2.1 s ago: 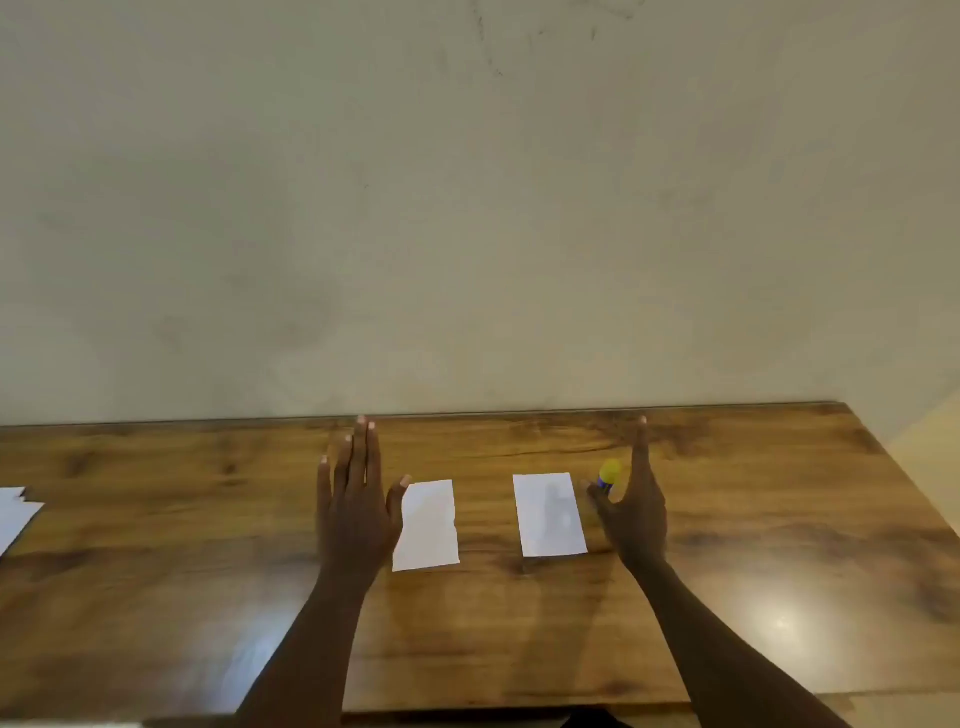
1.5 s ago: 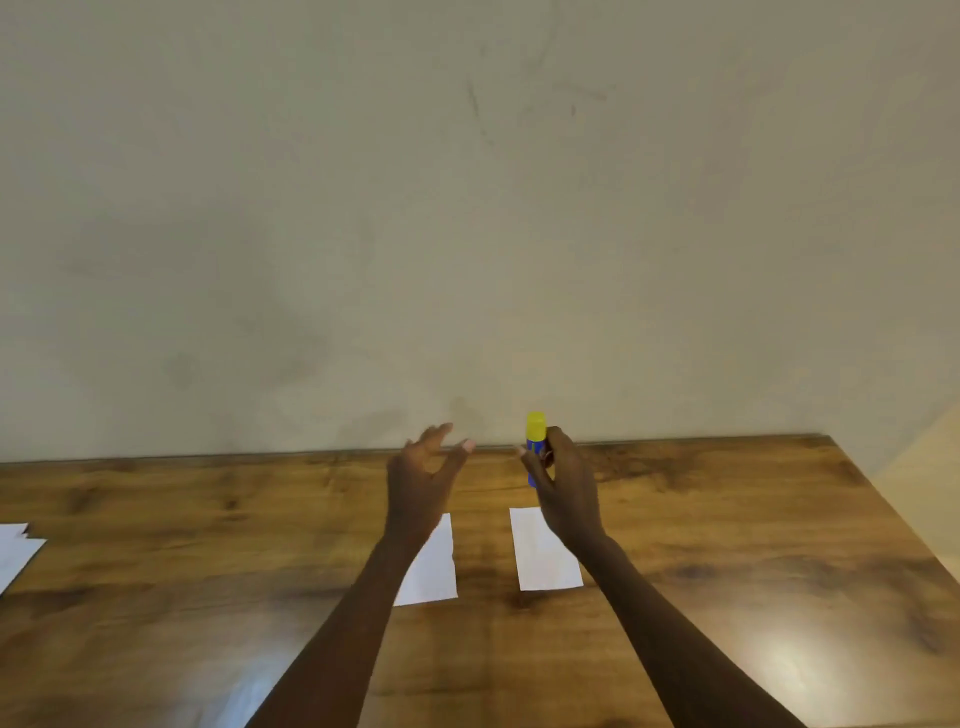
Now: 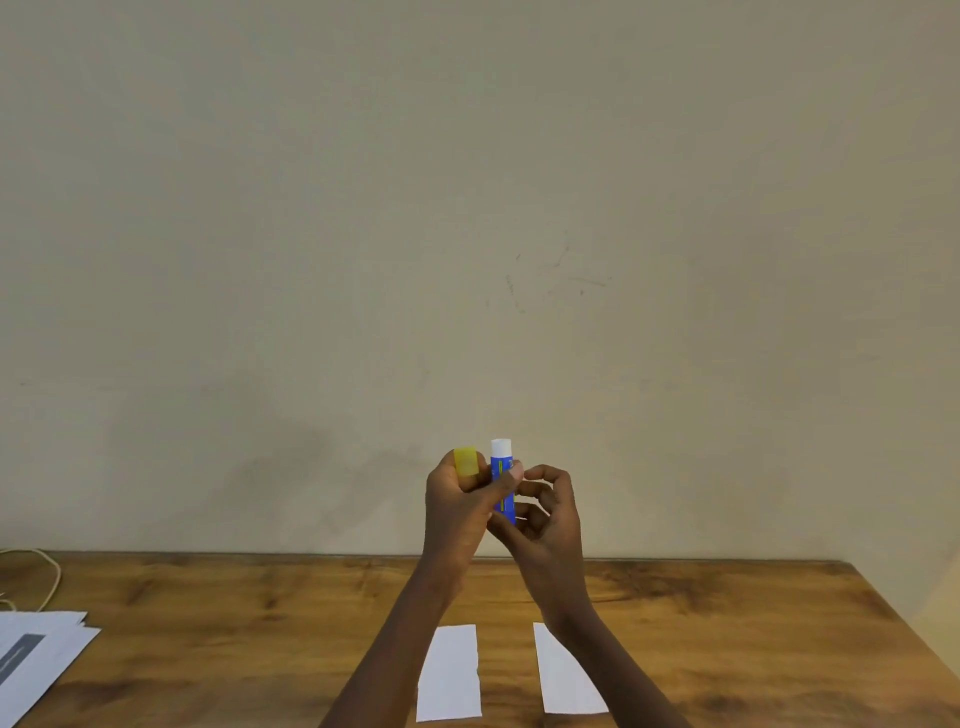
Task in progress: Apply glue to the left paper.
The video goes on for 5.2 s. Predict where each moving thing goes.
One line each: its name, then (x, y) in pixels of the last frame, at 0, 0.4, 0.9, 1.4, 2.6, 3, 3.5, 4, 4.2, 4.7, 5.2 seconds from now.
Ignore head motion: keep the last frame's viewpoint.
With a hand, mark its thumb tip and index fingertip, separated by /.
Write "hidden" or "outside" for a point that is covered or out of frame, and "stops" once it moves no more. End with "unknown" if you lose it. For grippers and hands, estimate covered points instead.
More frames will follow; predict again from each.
right hand: (482, 509)/(516, 474) (493, 516)/(534, 455) (504, 509)/(542, 478) (510, 503)/(528, 476) (507, 508)/(536, 478) (504, 508)/(535, 475) (507, 507)/(522, 465) (507, 503)/(532, 458) (493, 510)/(536, 463) (500, 510)/(532, 473) (515, 504)/(531, 476)

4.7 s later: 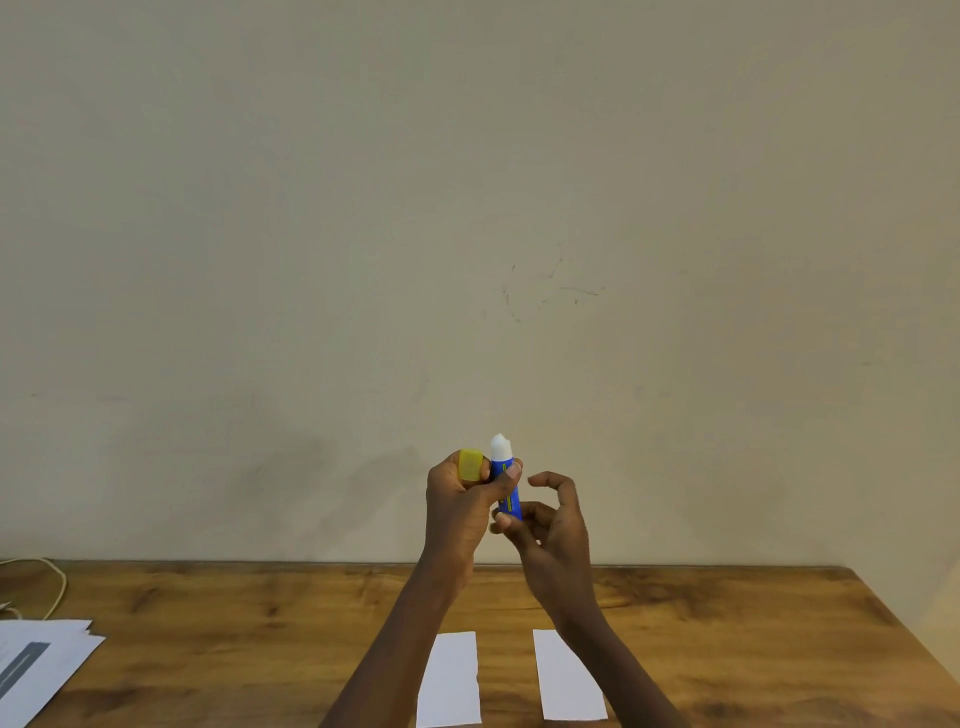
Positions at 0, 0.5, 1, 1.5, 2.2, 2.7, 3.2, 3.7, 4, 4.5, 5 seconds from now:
blue glue stick: (506, 480) (504, 480) (504, 478) (505, 474) (506, 475) (505, 476) (505, 472) (505, 476) (498, 481) (482, 534) (465, 608)
yellow glue stick cap: (471, 465) (468, 464) (469, 463) (469, 462) (471, 463) (472, 464) (471, 463) (470, 467) (465, 472) (452, 528) (407, 636)
left hand: (513, 464)/(493, 482) (510, 463)/(492, 481) (509, 463)/(497, 473) (511, 461)/(496, 476) (512, 462)/(498, 476) (512, 462)/(498, 475) (510, 461)/(498, 476) (510, 465)/(484, 486) (504, 471)/(483, 491) (492, 534)/(478, 540) (438, 650)/(423, 640)
right hand: (495, 515)/(526, 478) (510, 509)/(525, 481) (506, 509)/(531, 482) (503, 514)/(538, 482) (523, 507)/(492, 509) (526, 508)/(500, 501) (525, 508)/(507, 498) (524, 507)/(503, 506) (506, 521)/(492, 512) (487, 559)/(483, 542) (478, 617)/(479, 607)

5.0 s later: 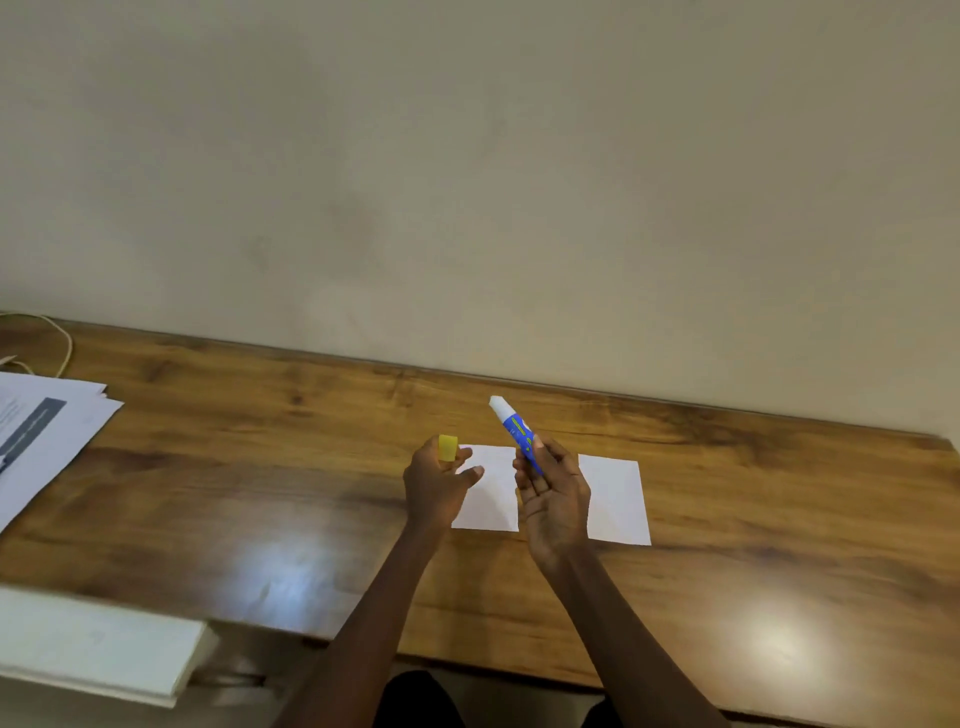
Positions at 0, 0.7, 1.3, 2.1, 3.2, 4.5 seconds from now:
blue glue stick: (519, 432) (498, 442) (496, 451) (481, 473) (500, 481) (499, 468)
yellow glue stick cap: (447, 447) (460, 494) (427, 497) stops
left hand: (481, 466)/(464, 453) (506, 517)/(454, 474) (469, 499)/(422, 475) (470, 500)/(424, 471) (467, 495)/(428, 476) (468, 495)/(420, 474)
right hand: (534, 443)/(536, 433) (502, 452)/(502, 439) (500, 448)/(494, 442) (465, 479)/(467, 466) (477, 508)/(484, 469) (484, 464)/(491, 457)

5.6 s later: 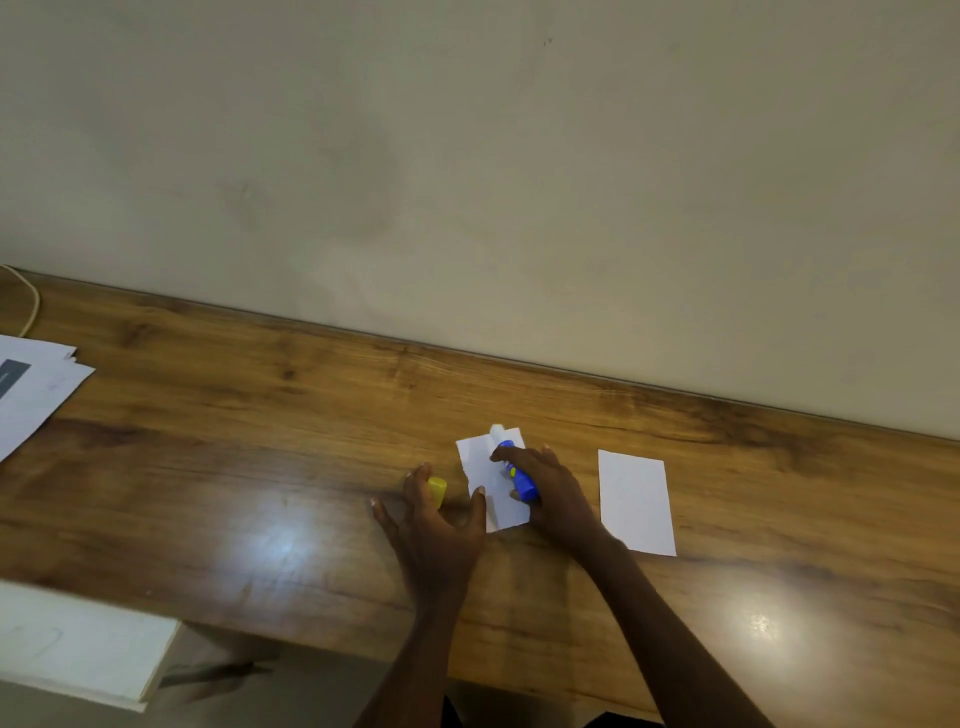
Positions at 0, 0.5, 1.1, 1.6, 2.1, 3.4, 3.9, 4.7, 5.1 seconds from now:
blue glue stick: (513, 464) (531, 454) (498, 458) (531, 450) (537, 481) (498, 472) (496, 480) (567, 475) (529, 494)
white paper slip with torn edge: (497, 479) (500, 486) (500, 484) (497, 482) (499, 480) (513, 489) (512, 489) (514, 491) (508, 486)
right hand: (511, 495)/(495, 454) (502, 449)/(507, 445) (482, 460)/(487, 463) (509, 452)/(526, 441) (504, 494)/(527, 458) (481, 472)/(489, 466) (481, 481)/(483, 463) (546, 480)/(566, 451) (506, 508)/(517, 468)

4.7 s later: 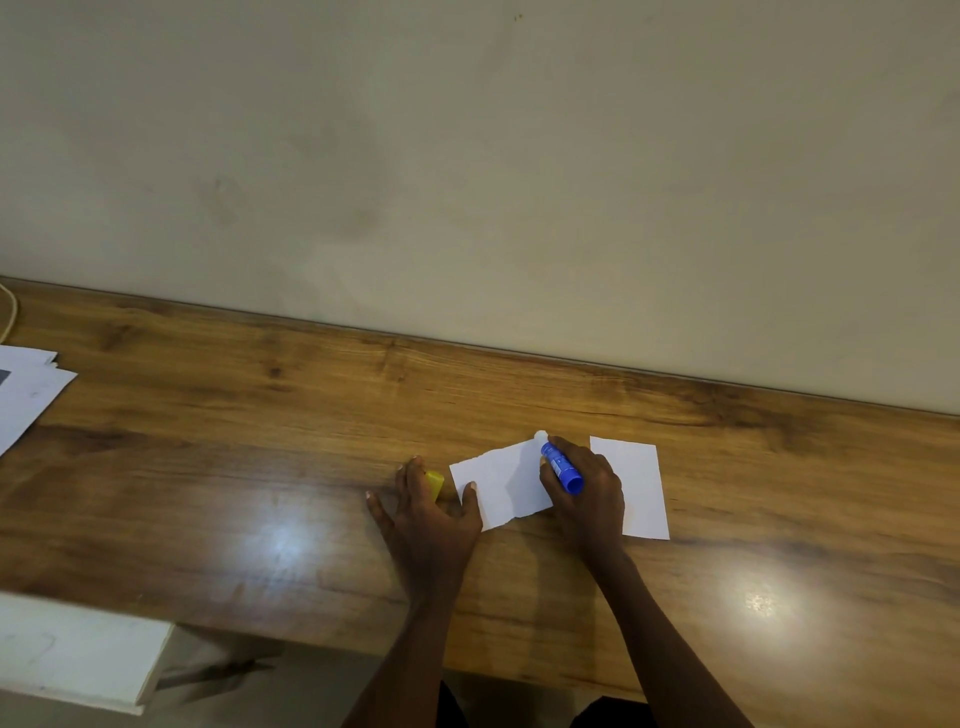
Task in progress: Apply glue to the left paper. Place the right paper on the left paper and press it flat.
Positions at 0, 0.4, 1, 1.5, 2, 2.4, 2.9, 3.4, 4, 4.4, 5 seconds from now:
blue glue stick: (559, 464) (522, 484) (522, 446) (519, 444) (514, 448) (534, 440) (557, 457) (624, 507) (727, 550) (795, 544) (845, 520)
yellow glue stick cap: (434, 483) (433, 483) (435, 485) (433, 483) (435, 482) (435, 483) (434, 484) (433, 483) (432, 486) (421, 477) (761, 521)
white paper slip with torn edge: (507, 482) (501, 477) (503, 483) (501, 483) (510, 487) (506, 489) (509, 486) (514, 490) (479, 487) (477, 509) (477, 524)
left hand: (471, 488)/(418, 463) (472, 485)/(420, 460) (478, 488)/(421, 460) (477, 486)/(419, 458) (480, 485)/(420, 459) (482, 483)/(418, 458) (480, 484)/(419, 458) (476, 486)/(421, 460) (439, 490)/(432, 469) (437, 477)/(422, 444) (776, 523)/(747, 474)
right hand: (539, 469)/(558, 439) (499, 499)/(509, 458) (520, 486)/(500, 438) (518, 484)/(497, 432) (537, 483)/(487, 435) (507, 445)/(518, 414) (534, 447)/(541, 431) (603, 517)/(605, 492) (694, 548)/(707, 526) (763, 541)/(823, 518) (806, 522)/(837, 505)

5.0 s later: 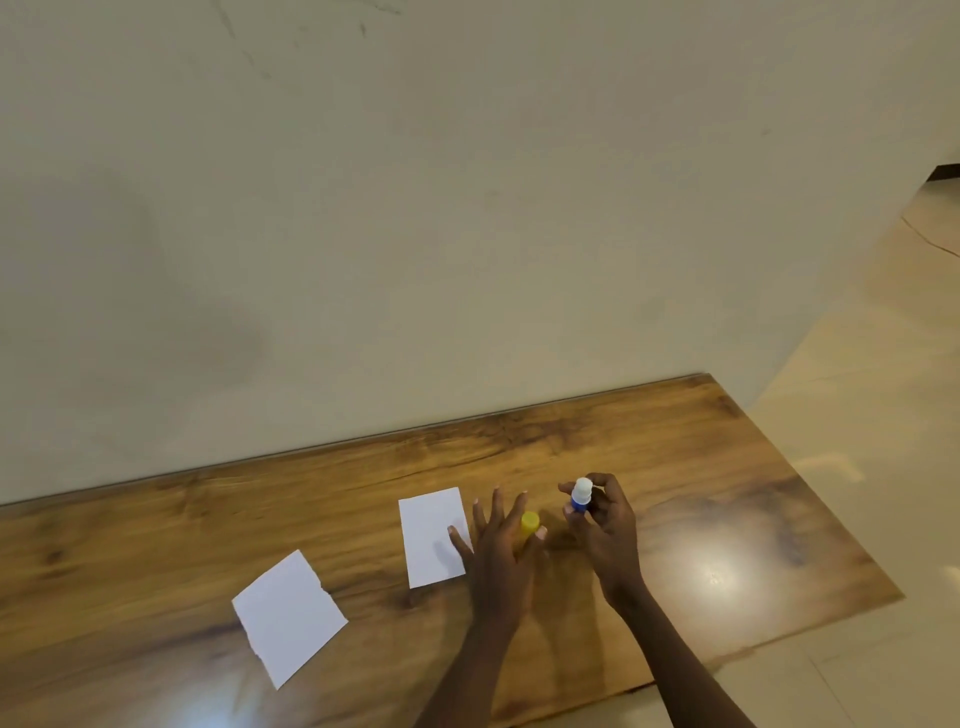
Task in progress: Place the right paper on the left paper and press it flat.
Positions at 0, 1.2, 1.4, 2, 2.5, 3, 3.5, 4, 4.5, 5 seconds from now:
white paper slip with straight edges: (434, 536) (432, 531) (435, 528) (310, 574) (288, 607) (285, 612) (282, 615) (271, 613) (278, 616) (285, 616)
left hand: (541, 520)/(520, 485) (402, 555)/(389, 539) (402, 555)/(394, 543) (220, 674)/(219, 653) (253, 666)/(243, 653) (239, 665)/(240, 651) (255, 659)/(238, 648) (253, 648)/(245, 629) (252, 658)/(246, 635) (259, 655)/(248, 629)
right hand: (565, 508)/(572, 487) (431, 547)/(472, 516) (433, 543)/(462, 524) (321, 579)/(342, 560) (298, 604)/(321, 591) (295, 612)/(319, 594) (294, 615)/(319, 594) (282, 614)/(276, 570) (308, 599)/(291, 546) (326, 649)/(320, 594)

